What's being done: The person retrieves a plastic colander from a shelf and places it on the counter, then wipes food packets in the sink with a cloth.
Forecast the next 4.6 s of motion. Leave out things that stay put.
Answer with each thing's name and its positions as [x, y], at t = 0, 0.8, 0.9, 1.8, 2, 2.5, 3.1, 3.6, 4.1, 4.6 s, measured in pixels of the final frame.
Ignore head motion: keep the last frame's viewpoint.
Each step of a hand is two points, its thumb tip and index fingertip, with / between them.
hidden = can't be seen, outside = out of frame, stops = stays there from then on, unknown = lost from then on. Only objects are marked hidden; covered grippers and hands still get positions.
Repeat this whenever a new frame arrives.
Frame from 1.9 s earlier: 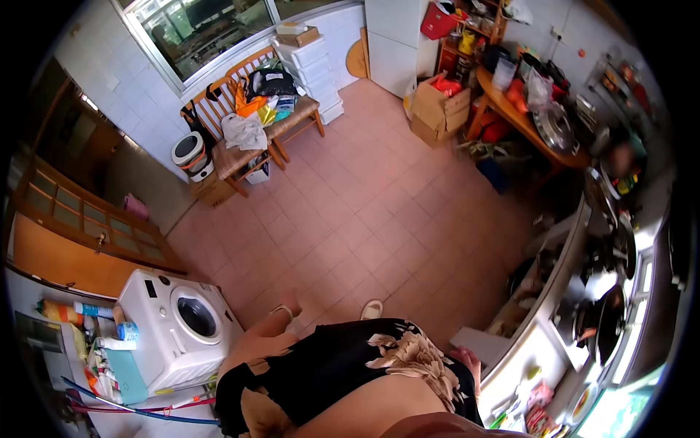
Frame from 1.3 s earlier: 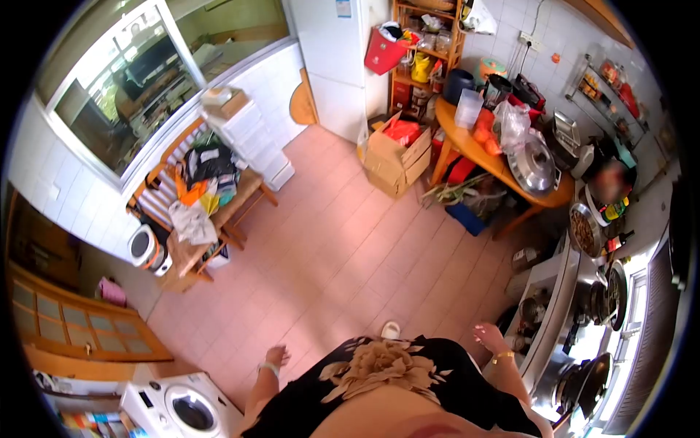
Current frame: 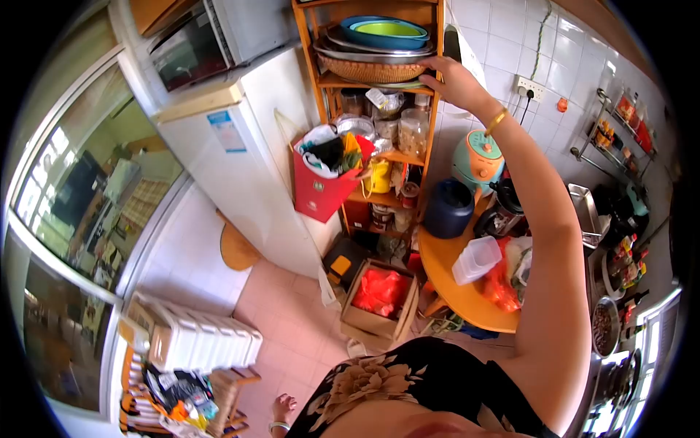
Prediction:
teal plastic colander: [387, 38] [370, 31] [371, 29] [393, 18] [393, 18] [389, 22] [407, 24] [388, 61] [372, 108] [358, 150]
lime green plastic bowl: [387, 30] [370, 30] [370, 30] hidden hidden hidden hidden [386, 52] [384, 42] [392, 36]
left hand: [283, 393]/[285, 390] [318, 132]/[322, 125] [331, 97]/[334, 90] [358, 16]/[353, 20] [357, 17]/[355, 25] [369, 44]/[368, 35] [362, 18]/[371, 32] [325, 50]/[357, 52] unknown
right hand: [426, 76]/[425, 61] [384, 45]/[389, 35] [384, 40]/[389, 33] [395, 3]/[400, 1] [396, 1]/outside outside [435, 2]/[439, 0] [411, 86]/[410, 67] [407, 51]/[410, 43] [396, 27]/[396, 24]

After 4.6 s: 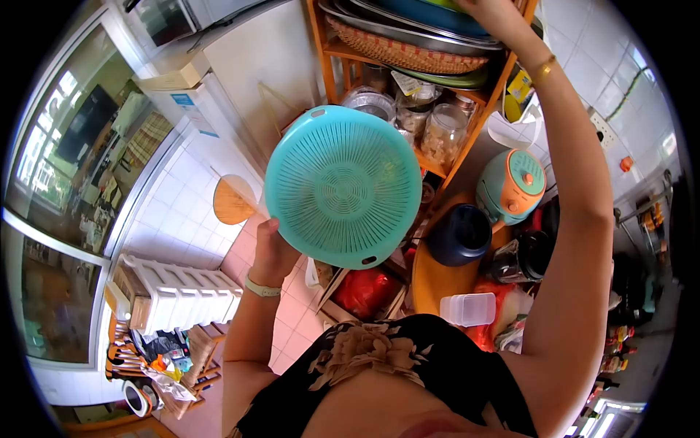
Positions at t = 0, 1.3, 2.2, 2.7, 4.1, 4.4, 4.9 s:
teal plastic colander: [342, 187] outside outside hidden hidden hidden hidden
left hand: [276, 217]/[308, 196] outside outside unknown

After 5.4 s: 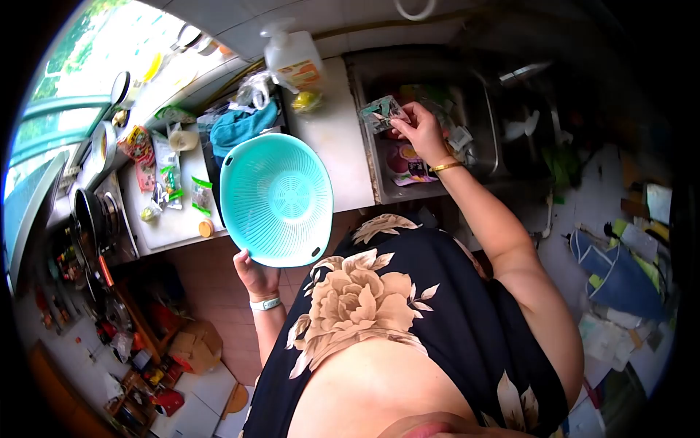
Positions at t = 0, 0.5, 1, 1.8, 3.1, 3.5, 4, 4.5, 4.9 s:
teal plastic colander: [277, 200] [331, 153] [338, 145] [289, 185] [211, 217] [205, 173] [194, 177] [211, 157] [216, 165]
small silver foil packet: [382, 114] [454, 220] hidden hidden hidden hidden hidden hidden hidden
left hand: [243, 250]/[254, 225] [274, 182]/[295, 175] [279, 170]/[298, 166] [252, 235]/[263, 209] [221, 264]/[214, 239] [204, 214]/[205, 196] [193, 221]/[195, 199] [203, 193]/[209, 181] [212, 215]/[212, 211]
right hand: [397, 121]/[401, 119] [462, 225]/[462, 223] [426, 210]/[430, 205] [479, 89]/[481, 81] [472, 76]/[475, 90] [442, 89]/[445, 89] [432, 102]/[434, 97] [449, 99]/[449, 99] [455, 98]/[455, 99]

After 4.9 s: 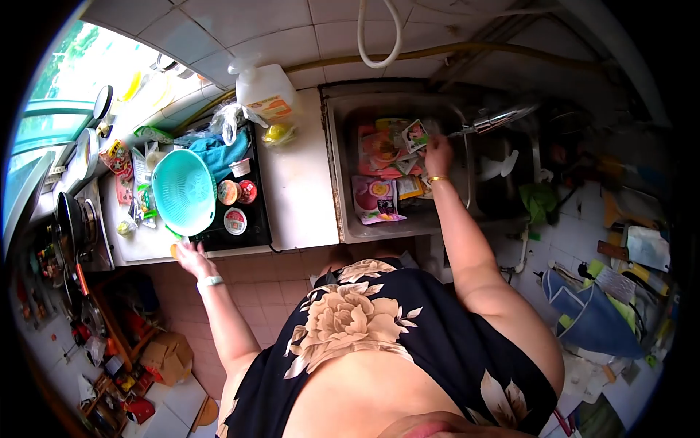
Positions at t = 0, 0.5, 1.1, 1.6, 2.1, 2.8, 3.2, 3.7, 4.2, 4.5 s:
small green food packet: [415, 136] [424, 143] [426, 142] [434, 143] [436, 147] [388, 166] [390, 170] [395, 166] [391, 171] [389, 175]
grey wiping cloth: hidden hidden hidden hidden hidden hidden [431, 195] [422, 160] [403, 161] [400, 156]
left hand: [179, 242]/[181, 237] [417, 141]/[424, 142] [427, 144]/[431, 147] [427, 142]/[431, 143] [434, 151]/[428, 143] [381, 169]/[379, 165] [385, 177]/[379, 171] [392, 161]/[392, 158] [374, 152]/[395, 157] [369, 158]/[393, 154]
right hand: [431, 136]/[431, 136] [433, 141]/[433, 140] [429, 137]/[430, 132] [440, 134]/[437, 140] [453, 132]/[453, 132] [447, 189]/[445, 187] [439, 196]/[439, 195] [429, 177]/[430, 174] [402, 174]/[393, 160] [394, 167]/[385, 158]

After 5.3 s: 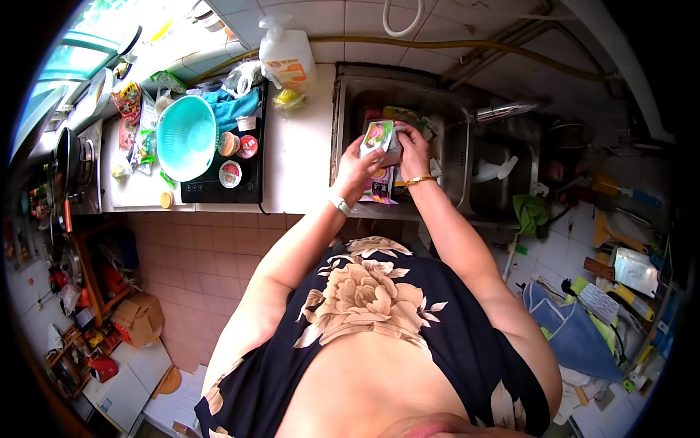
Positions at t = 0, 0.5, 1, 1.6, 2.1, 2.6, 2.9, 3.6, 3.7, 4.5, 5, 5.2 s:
small green food packet: [377, 137] [320, 156] [310, 157] [310, 157] [310, 157] [323, 155] [340, 148] [377, 140] [376, 135] [375, 137] [375, 146] [370, 140]
grey wiping cloth: [392, 150] [373, 139] [339, 128] [305, 37] [328, 50] [398, 137] [385, 129] [388, 148] [383, 145] [389, 140] [382, 138] [387, 127]
left hand: [381, 148]/[371, 134] [318, 168]/[311, 162] [327, 114]/[323, 111] [278, 46]/[279, 14] [283, 73]/[274, 42] [329, 160]/[315, 153] [337, 139]/[344, 136] [380, 142]/[382, 135] [373, 134]/[387, 133] [387, 140]/[383, 151] [369, 135]/[371, 139] [374, 141]/[375, 139]
right hand: [400, 132]/[395, 124] [393, 121]/[385, 117] [340, 116]/[336, 111] [307, 22]/[305, 21] [338, 34]/[331, 29] [396, 129]/[393, 129] [386, 138]/[389, 123] [387, 131]/[383, 123] [388, 143]/[381, 135] [385, 130]/[381, 121] [379, 134]/[381, 127] [375, 125]/[378, 127]

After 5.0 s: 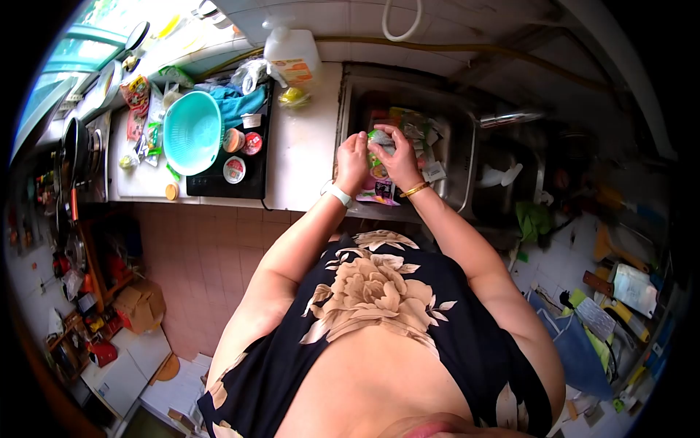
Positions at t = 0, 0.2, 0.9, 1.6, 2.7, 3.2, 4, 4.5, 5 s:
small green food packet: [376, 148] [371, 142] [385, 177] [403, 183] [495, 205] [487, 189] stops
grey wiping cloth: [383, 140] [389, 129] [395, 173] [413, 174] [502, 204] [507, 204] [516, 203] [450, 198] [403, 153]
left hand: [371, 137]/[373, 141] [376, 143]/[376, 141] [381, 159]/[378, 163] [399, 171]/[399, 176] [404, 192]/[402, 187] [405, 195]/[402, 191] [410, 194]/[409, 191] [434, 187]/[437, 185] [390, 166]/[393, 163]
right hand: [380, 136]/[383, 129] [378, 127]/[380, 129] [385, 160]/[381, 159] [406, 174]/[410, 169] [501, 201]/[503, 200] [492, 191]/[491, 190] [513, 204]/[516, 201] [446, 186]/[447, 182] [401, 158]/[412, 139]

